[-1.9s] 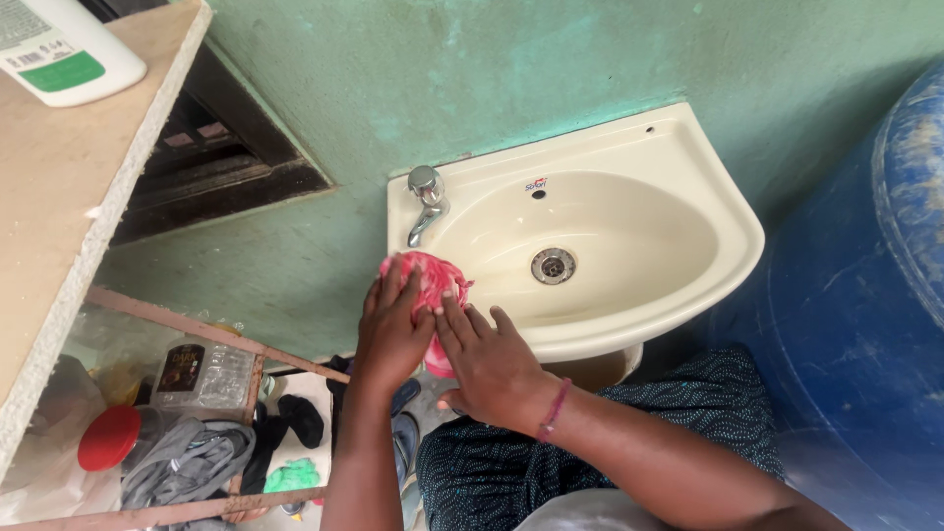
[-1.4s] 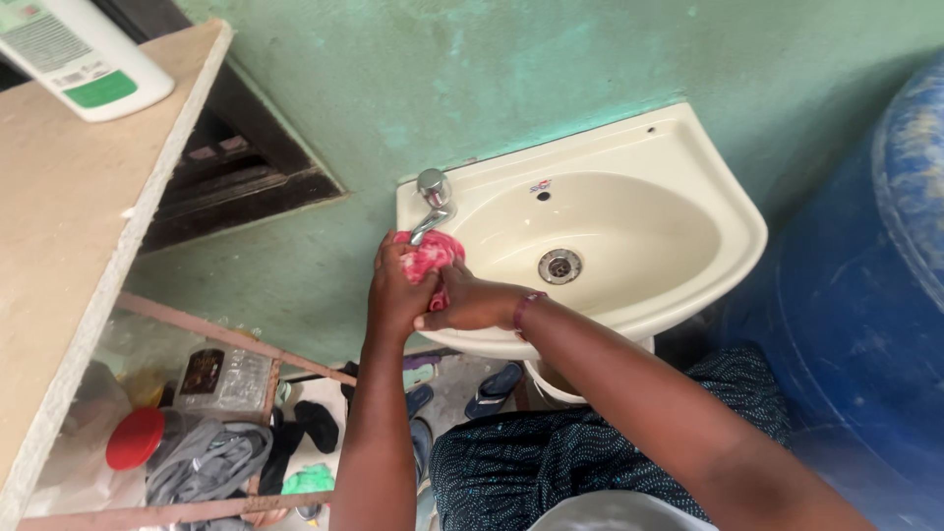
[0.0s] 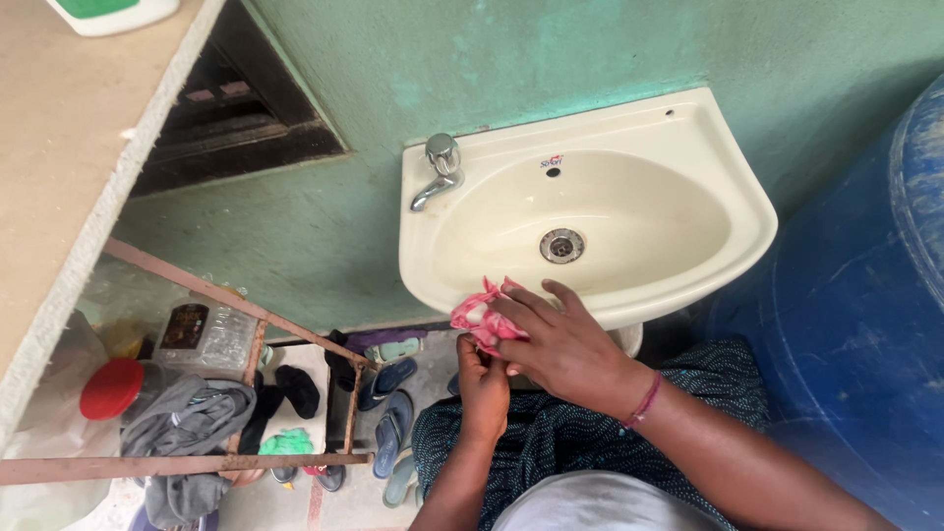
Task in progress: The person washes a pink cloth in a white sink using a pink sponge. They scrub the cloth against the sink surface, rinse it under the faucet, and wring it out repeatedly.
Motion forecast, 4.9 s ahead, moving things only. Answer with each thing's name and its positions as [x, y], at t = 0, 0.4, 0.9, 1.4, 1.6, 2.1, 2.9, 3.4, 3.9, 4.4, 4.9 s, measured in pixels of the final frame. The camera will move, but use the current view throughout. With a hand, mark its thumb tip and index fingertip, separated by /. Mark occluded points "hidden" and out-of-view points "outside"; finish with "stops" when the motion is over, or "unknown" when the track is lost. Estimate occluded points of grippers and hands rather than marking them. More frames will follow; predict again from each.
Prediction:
pink cloth: [484, 316] [441, 292] [597, 312] [716, 271] [576, 312] [497, 328] [767, 245] [695, 166] [701, 113] [713, 125] [773, 200]
left hand: [505, 348]/[492, 331] [432, 327]/[406, 304] [575, 345]/[591, 317] [662, 316]/[679, 265] [541, 345]/[562, 304] [502, 367]/[472, 324] [740, 289]/[742, 226] [703, 213]/[701, 163] [664, 146]/[691, 102] [682, 155]/[708, 125] [763, 216]/[782, 210]
right hand: [512, 375]/[499, 350] [445, 325]/[417, 298] [599, 336]/[597, 301] [690, 294]/[695, 262] [584, 334]/[592, 288] [530, 355]/[508, 326] [757, 253]/[791, 222] [701, 161]/[723, 136] [703, 100]/[733, 104] [727, 119]/[704, 147] [763, 221]/[753, 207]

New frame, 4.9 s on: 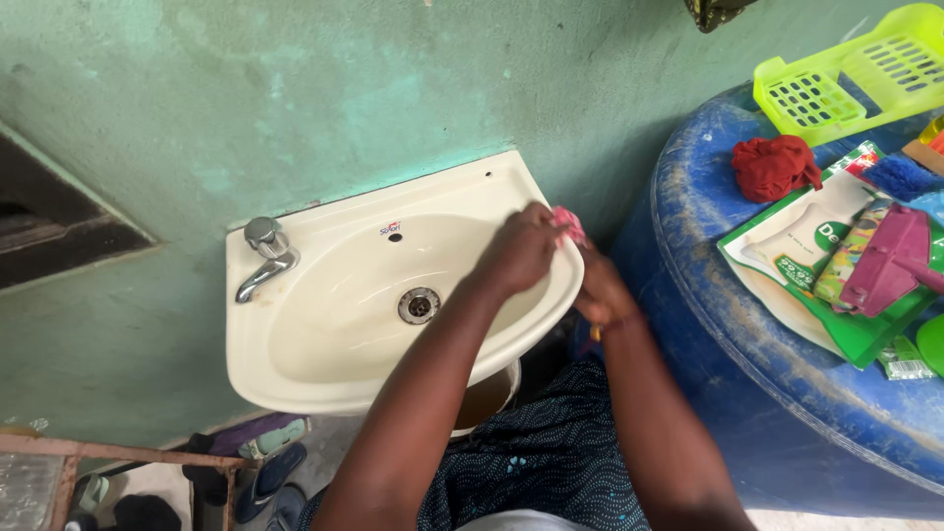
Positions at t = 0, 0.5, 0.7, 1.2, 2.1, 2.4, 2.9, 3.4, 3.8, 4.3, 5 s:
pink cloth: [566, 227] [539, 314] [470, 352] [334, 394] [316, 395] [344, 393] [526, 268] [497, 314] [524, 206] [465, 174] [314, 212]
left hand: [556, 246]/[571, 238] [484, 366]/[511, 342] [430, 399]/[450, 374] [311, 407]/[311, 377] [291, 402]/[304, 385] [354, 430]/[323, 381] [566, 339]/[530, 285] [527, 424]/[485, 350] [584, 299]/[537, 235] [503, 264]/[453, 188] [388, 296]/[328, 235]
right hand: [568, 245]/[559, 232] [534, 339]/[554, 313] [481, 359]/[488, 337] [336, 371]/[327, 370] [316, 437]/[316, 388] [354, 470]/[358, 398] [542, 293]/[534, 269] [508, 352]/[511, 311] [534, 246]/[535, 212] [453, 206]/[471, 159] [311, 246]/[316, 208]

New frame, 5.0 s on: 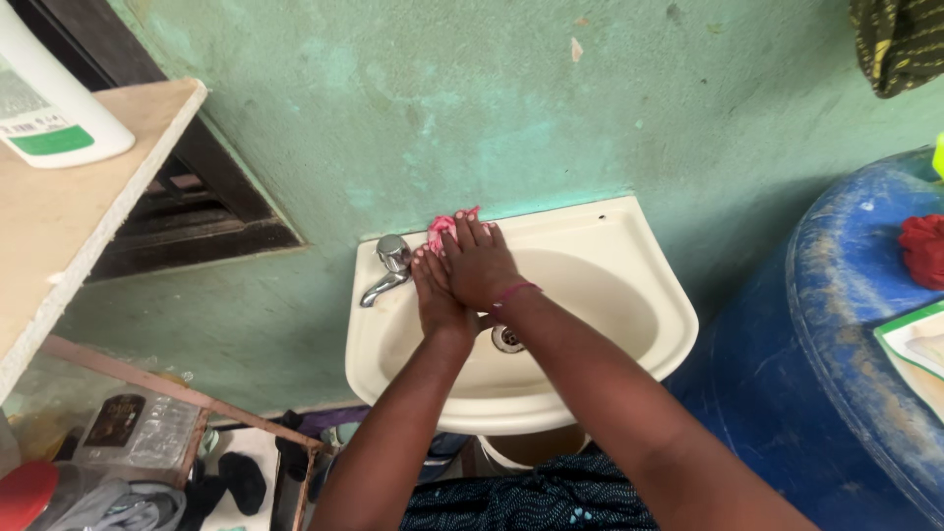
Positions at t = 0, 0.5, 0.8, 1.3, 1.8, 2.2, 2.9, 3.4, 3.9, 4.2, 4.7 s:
pink cloth: [445, 233] [582, 226] [598, 230] [440, 234] [445, 257] [450, 304] [467, 395] [447, 327] [553, 310] [575, 327] [565, 332]
left hand: [494, 322]/[451, 256] [598, 316]/[571, 234] [586, 259]/[582, 238] [442, 262]/[438, 243] [438, 287]/[439, 283] [427, 303]/[428, 302] [435, 401]/[447, 392] [472, 354]/[472, 334] [528, 329]/[549, 301] [562, 338]/[574, 330] [550, 364]/[550, 348]
right hand: [438, 263]/[447, 229] [593, 262]/[588, 222] [601, 244]/[606, 215] [459, 249]/[452, 234] [459, 286]/[449, 261] [451, 311]/[439, 291] [500, 394]/[485, 390] [460, 314]/[461, 312] [559, 287]/[556, 287] [592, 347]/[587, 321] [586, 332]/[587, 331]

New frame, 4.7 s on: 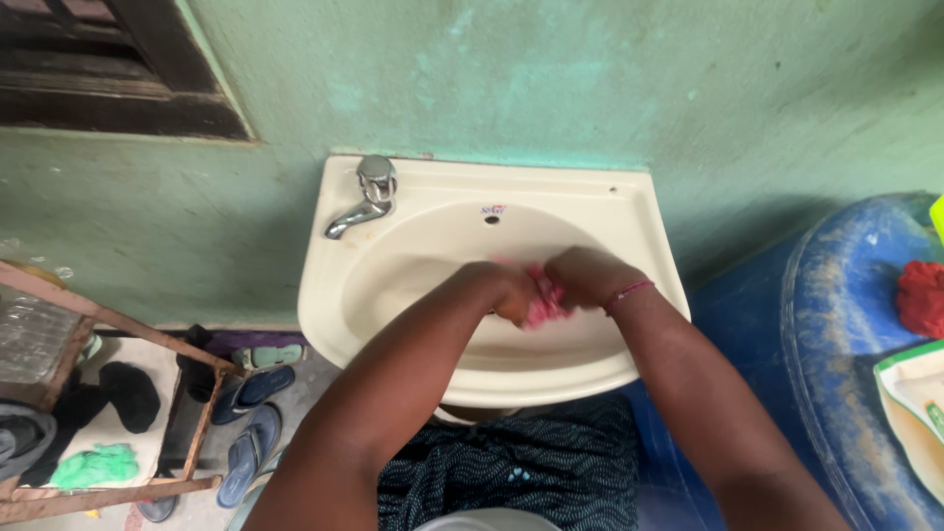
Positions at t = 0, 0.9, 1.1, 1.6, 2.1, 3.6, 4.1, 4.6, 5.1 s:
pink cloth: [543, 298] [529, 340] [522, 335] [519, 298] [504, 335] [472, 285] [471, 333] [483, 285] [520, 339]
left hand: [521, 328]/[521, 312] [511, 345]/[526, 330] [496, 334]/[504, 330] [496, 268]/[495, 263] [479, 341]/[470, 332] [437, 307]/[443, 287] [459, 338]/[451, 320] [448, 309]/[453, 297] [476, 338]/[480, 334]
right hand: [567, 303]/[568, 301] [548, 338]/[539, 329] [546, 330]/[539, 323] [537, 287]/[502, 277] [542, 333]/[521, 324] [497, 321]/[471, 270] [498, 335]/[474, 320] [503, 296]/[484, 267] [509, 331]/[523, 328]

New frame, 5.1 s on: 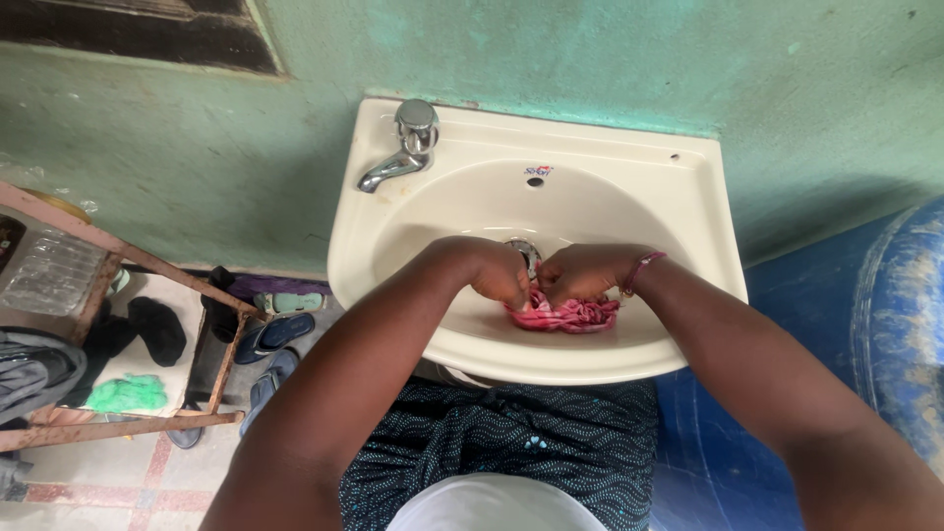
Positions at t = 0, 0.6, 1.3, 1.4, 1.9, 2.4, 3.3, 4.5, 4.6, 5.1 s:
pink cloth: [562, 313] [486, 297] [521, 244] [527, 244] [560, 272] [516, 239] [526, 239] [450, 187] [441, 183] [390, 226]
left hand: [515, 308]/[518, 304] [459, 308]/[447, 303] [529, 275]/[513, 251] [545, 282]/[527, 248] [540, 278]/[553, 251] [463, 274]/[468, 232] [491, 276]/[493, 243] [437, 264]/[416, 198] [423, 263]/[401, 196] [385, 275]/[362, 235]
right hand: [552, 304]/[565, 301] [516, 335]/[482, 296] [568, 303]/[560, 288] [575, 306]/[569, 291] [594, 300]/[587, 295] [543, 258]/[507, 242] [558, 245]/[544, 223] [466, 192]/[459, 160] [453, 213]/[444, 170] [411, 269]/[389, 213]

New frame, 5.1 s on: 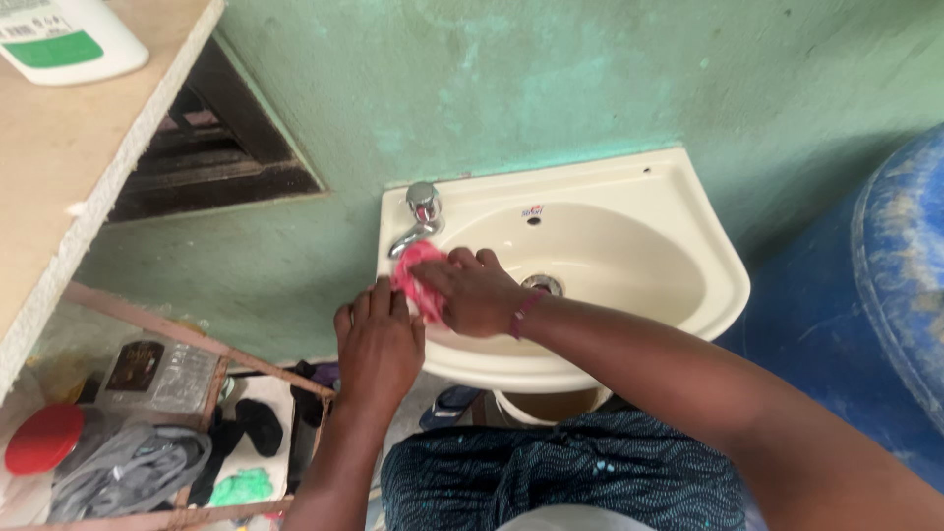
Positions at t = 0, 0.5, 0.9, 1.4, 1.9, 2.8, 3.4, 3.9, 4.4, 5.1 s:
pink cloth: [419, 280] [417, 313] [452, 303] [560, 330] [549, 317] [610, 330] [523, 287] [561, 307] [507, 276] [598, 303]
left hand: [420, 319]/[398, 292] [399, 341]/[395, 342] [419, 303]/[427, 297] [516, 326]/[486, 346] [507, 326]/[497, 327] [571, 340]/[561, 346] [507, 315]/[500, 293] [551, 340]/[539, 337] [494, 306]/[489, 304] [586, 313]/[581, 311]
right hand: [442, 312]/[417, 271] [438, 348]/[412, 320] [441, 304]/[437, 280] [538, 344]/[534, 335] [509, 326]/[494, 317] [628, 337]/[618, 333] [550, 295]/[514, 269] [596, 316]/[556, 330] [513, 287]/[509, 286] [629, 315]/[601, 312]

